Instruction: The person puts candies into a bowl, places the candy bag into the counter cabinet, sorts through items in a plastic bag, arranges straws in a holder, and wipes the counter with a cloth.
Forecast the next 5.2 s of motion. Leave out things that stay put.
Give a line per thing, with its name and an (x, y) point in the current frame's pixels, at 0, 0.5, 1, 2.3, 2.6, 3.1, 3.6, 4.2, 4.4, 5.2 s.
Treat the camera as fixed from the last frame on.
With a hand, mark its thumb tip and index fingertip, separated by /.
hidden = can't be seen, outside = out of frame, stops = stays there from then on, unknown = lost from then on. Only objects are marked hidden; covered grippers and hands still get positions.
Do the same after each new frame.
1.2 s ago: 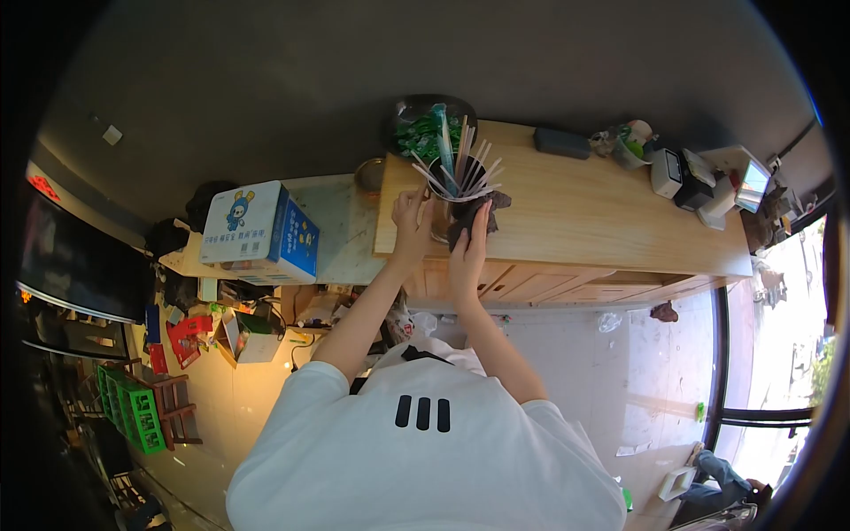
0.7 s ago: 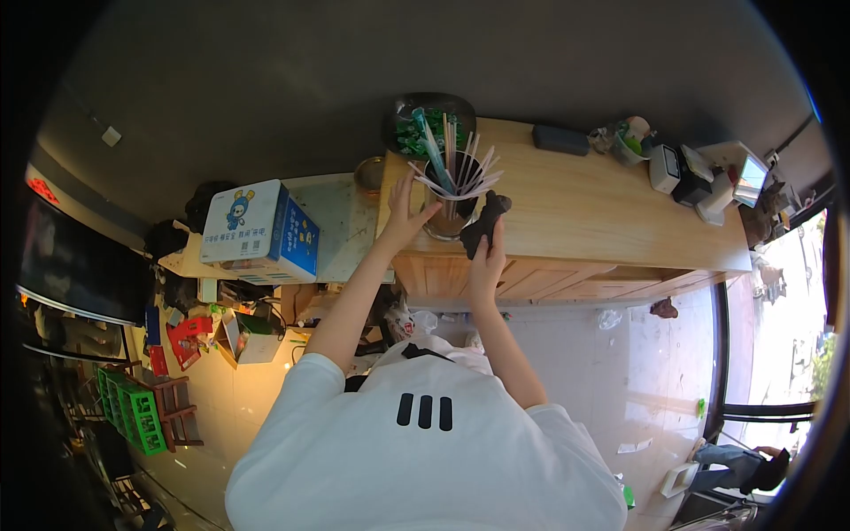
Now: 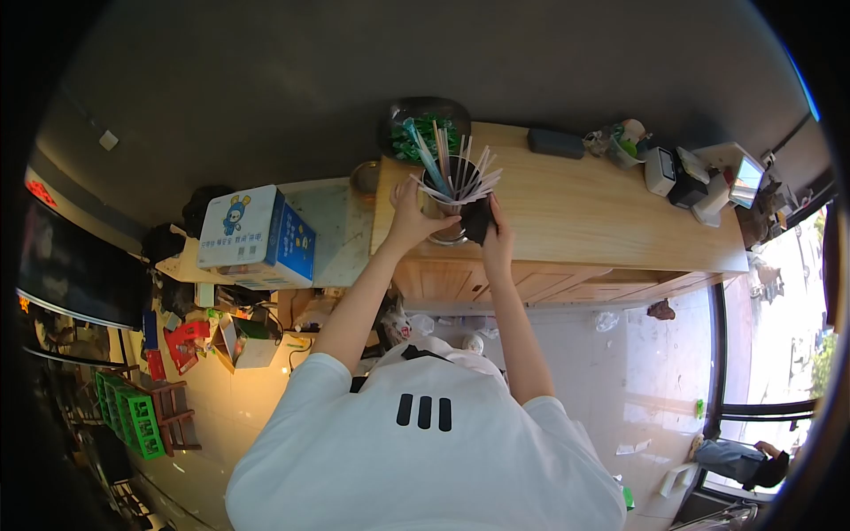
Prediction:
metal holder with straws: (449, 202) (447, 202) (440, 198) (419, 180) (380, 178) (378, 186) (422, 206) (408, 206) (415, 203) (509, 128)
dark cleaning cloth: (477, 219) (501, 225) (507, 221) (471, 239) (449, 229) (432, 251) (434, 221) (432, 231) (455, 232) (546, 204)
left hand: (457, 221)/(428, 177) (453, 218)/(425, 172) (438, 215)/(414, 161) (423, 194)/(399, 158) (387, 191)/(360, 167) (389, 195)/(352, 171) (412, 226)/(380, 195) (410, 228)/(373, 193) (422, 228)/(384, 186) (524, 145)/(494, 113)
right hand: (491, 223)/(495, 195) (510, 241)/(506, 222) (508, 228)/(519, 204) (476, 250)/(475, 233) (451, 243)/(451, 227) (440, 251)/(437, 236) (439, 220)/(442, 203) (437, 239)/(449, 223) (454, 233)/(467, 218) (546, 207)/(555, 194)

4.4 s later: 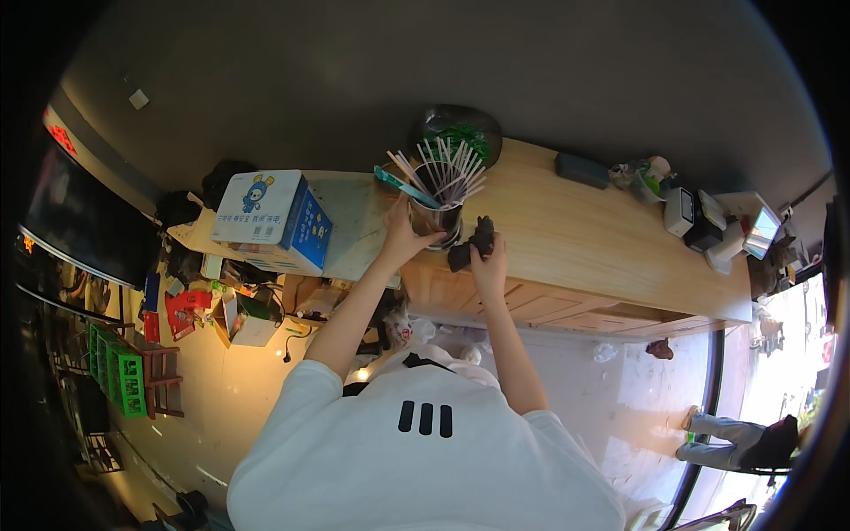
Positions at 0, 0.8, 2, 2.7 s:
metal holder with straws: (438, 210) (539, 149) (531, 140) (531, 140)
dark cleaning cloth: (473, 244) (565, 230) (510, 219) (441, 213)
left hand: (441, 235)/(410, 189) (552, 168)/(527, 133) (484, 247)/(489, 234) (386, 287)/(386, 272)
right hand: (472, 245)/(487, 233) (565, 233)/(576, 221) (510, 229)/(504, 206) (444, 229)/(431, 215)

